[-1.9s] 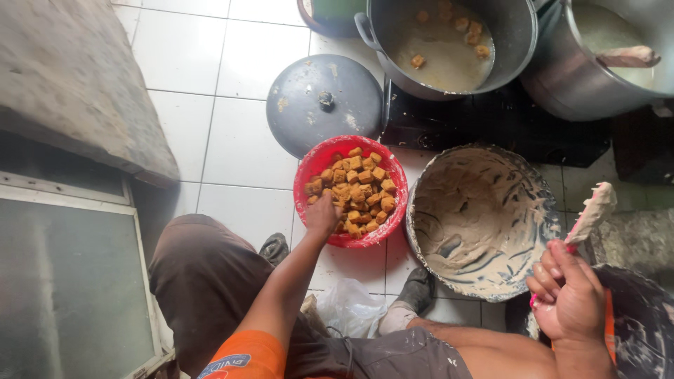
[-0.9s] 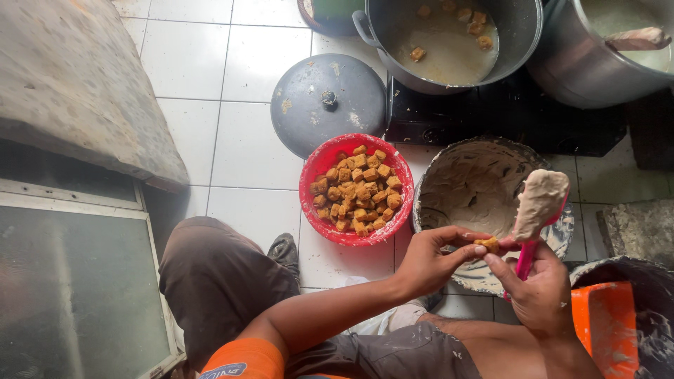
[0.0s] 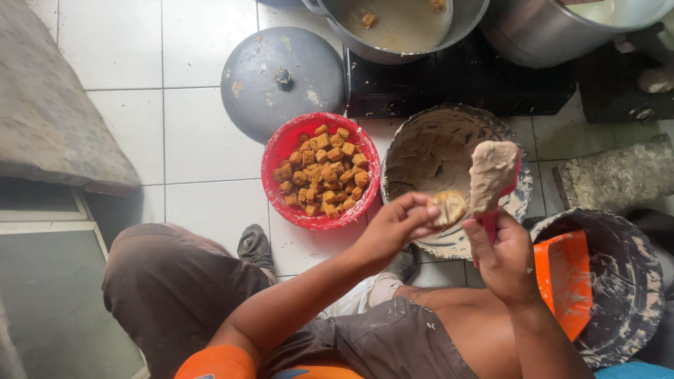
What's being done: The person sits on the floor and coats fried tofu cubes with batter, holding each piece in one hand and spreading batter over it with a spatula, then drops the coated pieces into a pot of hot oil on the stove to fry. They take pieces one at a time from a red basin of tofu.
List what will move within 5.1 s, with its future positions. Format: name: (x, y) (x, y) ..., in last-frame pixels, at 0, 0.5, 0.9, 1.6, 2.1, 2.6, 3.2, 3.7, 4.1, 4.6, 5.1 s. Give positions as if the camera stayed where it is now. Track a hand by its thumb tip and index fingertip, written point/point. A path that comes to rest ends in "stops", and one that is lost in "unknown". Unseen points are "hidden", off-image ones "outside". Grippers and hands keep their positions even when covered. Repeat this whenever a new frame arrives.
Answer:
pink spatula: (490, 200) (448, 204) (466, 210) (463, 202) (488, 206) (530, 224) (501, 204) (498, 213) (514, 210) (478, 221) (481, 215)
fried tofu cube: (448, 208) (425, 187) (413, 192) (358, 161) hidden hidden hidden hidden hidden hidden hidden
fried tofu cube: hidden hidden hidden hidden hidden hidden (414, 185) (455, 236) (452, 250) (451, 220) (448, 216)
left hand: (431, 209)/(436, 205) (418, 203)/(418, 191) (421, 206)/(420, 178) (354, 156)/(364, 158) (330, 152)/(327, 144) (318, 191)/(315, 170) (404, 196)/(402, 184) (453, 242)/(448, 217) (437, 235)/(451, 226) (443, 227)/(446, 218) (443, 242)/(441, 188)
right hand: (469, 223)/(467, 224) (464, 225)/(457, 223) (468, 225)/(480, 217) (475, 228)/(465, 228) (495, 230)/(469, 236) (546, 241)/(512, 261) (477, 235)/(475, 239) (463, 256)/(471, 238) (483, 255)/(481, 244) (482, 242)/(461, 248) (478, 231)/(483, 229)

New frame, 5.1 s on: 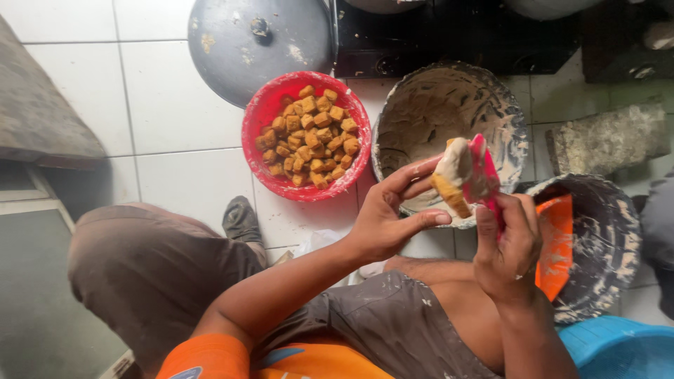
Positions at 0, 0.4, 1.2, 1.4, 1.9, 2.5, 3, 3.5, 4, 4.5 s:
pink spatula: (484, 186) (481, 181) (445, 184) (493, 179) (498, 177) (471, 186) (420, 216) (444, 177) (588, 147) (544, 160)
fried tofu cube: (451, 189) (404, 168) (398, 159) (358, 158) hidden hidden hidden hidden hidden hidden
fried tofu cube: hidden hidden hidden hidden hidden hidden hidden (299, 165) (429, 164) (487, 187)
left hand: (445, 218)/(443, 158) (417, 183)/(408, 155) (399, 179)/(394, 159) (368, 160)/(368, 160) (377, 30)/(383, 19) (284, 181)/(286, 158) (278, 173)/(279, 160) (298, 146)/(294, 151) (412, 155)/(434, 163) (481, 171)/(497, 182)
right hand: (481, 205)/(485, 201) (484, 204)/(498, 204) (459, 217)/(443, 213) (491, 209)/(470, 204) (495, 210)/(474, 205) (483, 208)/(478, 198) (434, 225)/(429, 222) (453, 193)/(447, 191) (553, 175)/(548, 178) (496, 198)/(507, 185)

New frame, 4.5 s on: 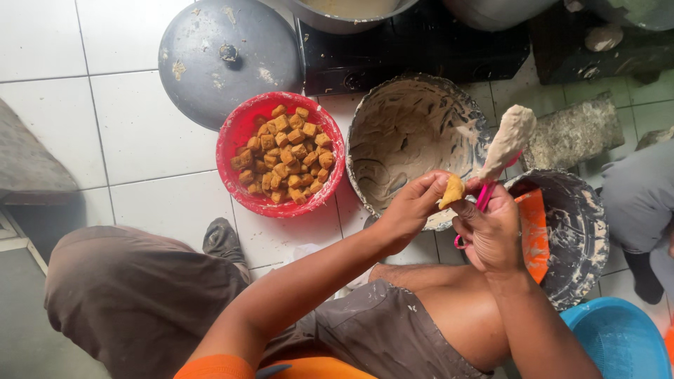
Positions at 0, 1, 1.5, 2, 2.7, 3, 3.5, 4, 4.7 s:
pink spatula: (498, 161) (497, 165) (447, 170) (442, 186) (465, 176) (469, 174) (506, 155) (488, 141) (441, 161)
fried tofu cube: (452, 191) (447, 196) (424, 159) (391, 161) hidden hidden hidden hidden hidden
left hand: (445, 176)/(461, 185) (436, 185)/(446, 191) (399, 159)/(418, 150) (405, 168)/(404, 149) (329, 116)/(339, 126) (342, 46)/(340, 29) (282, 196)/(274, 177) (276, 184)/(266, 171) (402, 190)/(396, 181)
right hand: (460, 200)/(470, 187) (466, 199)/(465, 192) (461, 196)/(448, 194) (451, 206)/(462, 197) (479, 197)/(446, 206) (483, 199)/(448, 208) (508, 183)/(476, 185) (482, 166)/(457, 169) (411, 208)/(423, 192)

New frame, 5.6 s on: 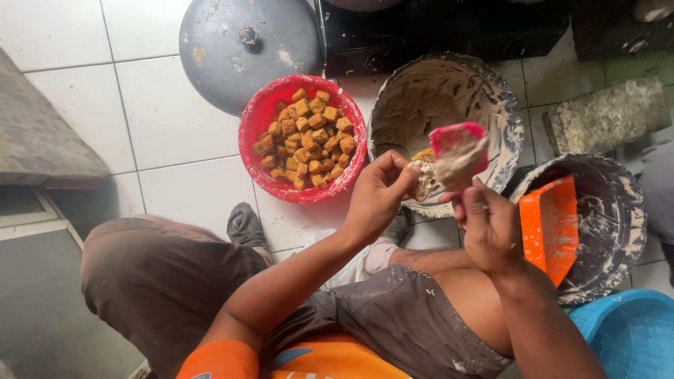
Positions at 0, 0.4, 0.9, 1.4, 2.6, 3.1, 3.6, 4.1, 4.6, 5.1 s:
pink spatula: (461, 165) (454, 163) (455, 172) (419, 181) (487, 153) (472, 167) (428, 206) (434, 178) (487, 140) (490, 146)
fried tofu cube: (423, 176) (439, 178) (409, 165) (396, 145) hidden hidden hidden hidden hidden hidden
fried tofu cube: hidden hidden hidden hidden hidden hidden hidden (294, 151) (414, 166) (446, 187)
left hand: (416, 168)/(411, 176) (429, 198)/(435, 146) (422, 181)/(414, 153) (379, 150)/(393, 136) (369, 66)/(364, 41) (300, 178)/(297, 161) (297, 173)/(280, 153) (295, 155)/(287, 153) (422, 169)/(412, 151) (431, 180)/(447, 178)
right hand: (468, 190)/(446, 198) (468, 184)/(459, 188) (459, 190)/(475, 184) (438, 202)/(449, 194) (492, 185)/(470, 189) (488, 186)/(483, 174) (434, 206)/(441, 211) (444, 193)/(437, 188) (455, 184)/(464, 177) (465, 184)/(466, 179)

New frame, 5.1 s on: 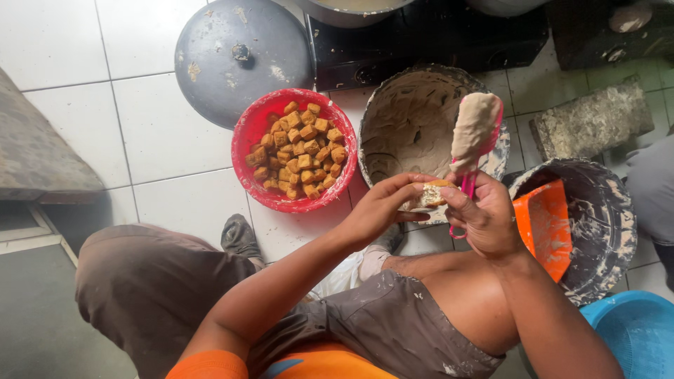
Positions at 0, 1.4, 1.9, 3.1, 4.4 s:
pink spatula: (472, 153) (461, 170) (435, 190) (499, 153) (479, 152)
fried tofu cube: (432, 194) (417, 167) (373, 149) hidden hidden
left hand: (416, 188)/(432, 186) (417, 189)/(410, 153) (374, 157)/(373, 135) (306, 118)/(305, 111) (390, 164)/(396, 152)
right hand: (450, 191)/(450, 185) (468, 188)/(486, 189) (448, 203)/(463, 200) (513, 173)/(477, 191) (463, 183)/(458, 191)

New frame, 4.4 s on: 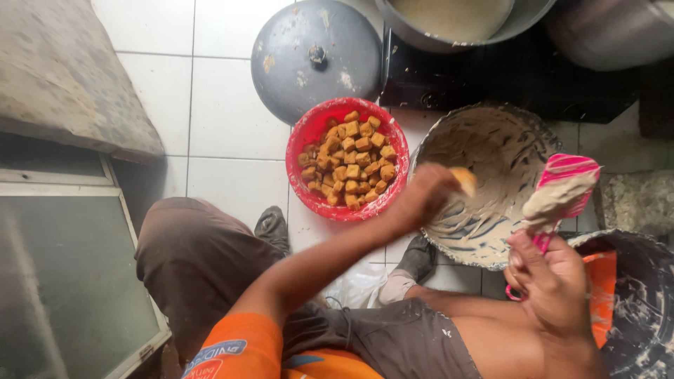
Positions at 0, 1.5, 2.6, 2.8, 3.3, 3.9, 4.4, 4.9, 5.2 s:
pink spatula: (551, 211) (509, 231) (484, 234) (517, 218) (539, 214) (634, 229) (506, 222) (459, 222) (431, 238)
fried tofu cube: (461, 181) (481, 227) (457, 190) (451, 202) (398, 120) hidden hidden hidden hidden
left hand: (446, 197)/(457, 187) (481, 224)/(483, 220) (447, 199)/(461, 178) (446, 209)/(451, 189) (393, 121)/(398, 119) (346, 170)/(329, 147) (331, 217)/(330, 194) (338, 207)/(332, 196) (329, 198)/(326, 189)
right hand: (525, 238)/(516, 243) (522, 255)/(488, 262) (504, 256)/(517, 252) (526, 244)/(520, 240) (543, 245)/(525, 237) (632, 251)/(600, 249) (509, 248)/(515, 237) (475, 246)/(466, 230) (440, 249)/(430, 236)

